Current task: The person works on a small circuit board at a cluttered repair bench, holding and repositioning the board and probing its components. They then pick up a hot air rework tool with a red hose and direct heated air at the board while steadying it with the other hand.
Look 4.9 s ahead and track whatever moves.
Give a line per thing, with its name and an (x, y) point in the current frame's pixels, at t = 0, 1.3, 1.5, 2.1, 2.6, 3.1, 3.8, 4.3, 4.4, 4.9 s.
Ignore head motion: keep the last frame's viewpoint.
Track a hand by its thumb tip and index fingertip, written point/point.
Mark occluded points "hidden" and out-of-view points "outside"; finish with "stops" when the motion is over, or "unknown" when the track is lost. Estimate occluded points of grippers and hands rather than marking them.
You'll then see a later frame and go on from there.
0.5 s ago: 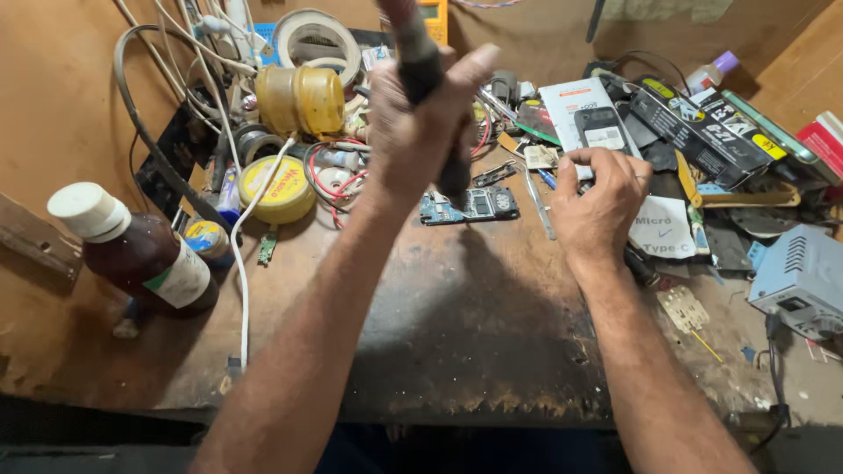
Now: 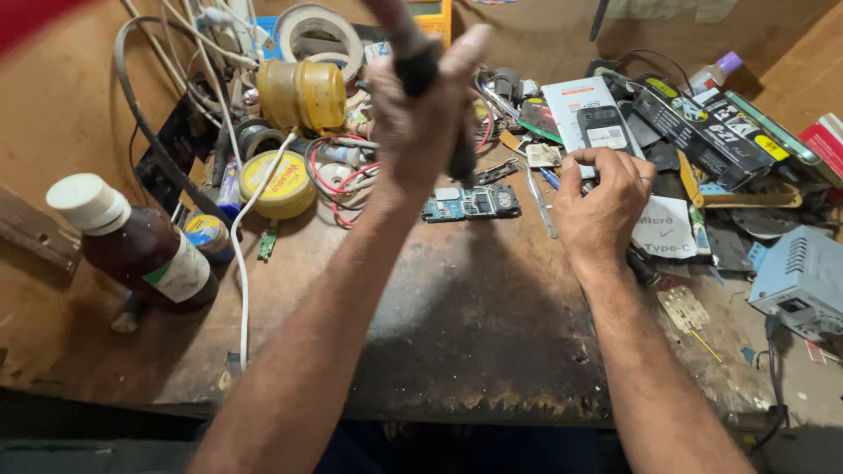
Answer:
hot air rework tool with red hose: (429, 92) (407, 94) (437, 101) (423, 93) (434, 97) (442, 99) (425, 91) (446, 99) (434, 94) (446, 89)
left hand: (479, 40)/(465, 90) (461, 27)/(442, 88) (481, 47)/(462, 98) (474, 42)/(456, 95) (486, 47)/(454, 100) (498, 61)/(457, 108) (481, 43)/(462, 95) (495, 53)/(465, 100) (484, 40)/(465, 92) (502, 53)/(474, 102)

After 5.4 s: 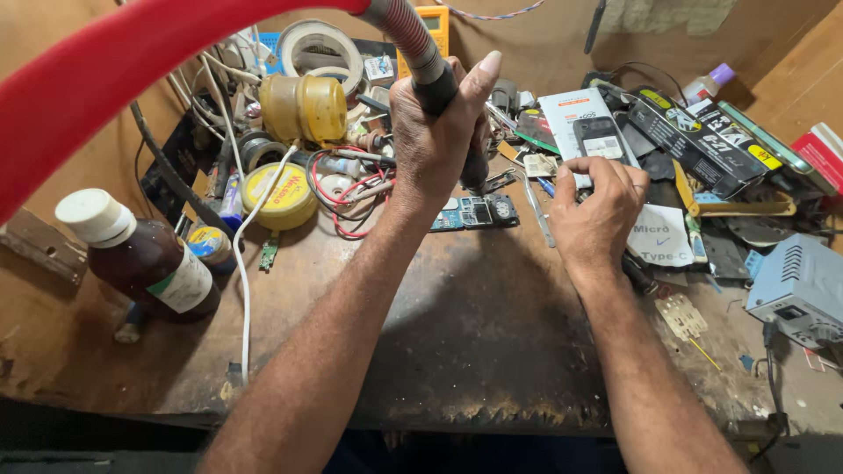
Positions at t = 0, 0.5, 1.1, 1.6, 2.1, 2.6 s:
hot air rework tool with red hose: (443, 103) (427, 103) (419, 107) (426, 109) (438, 114) (451, 115)
left hand: (493, 64)/(469, 116) (477, 59)/(453, 106) (471, 64)/(442, 111) (482, 78)/(455, 128) (498, 84)/(457, 131) (506, 85)/(476, 131)

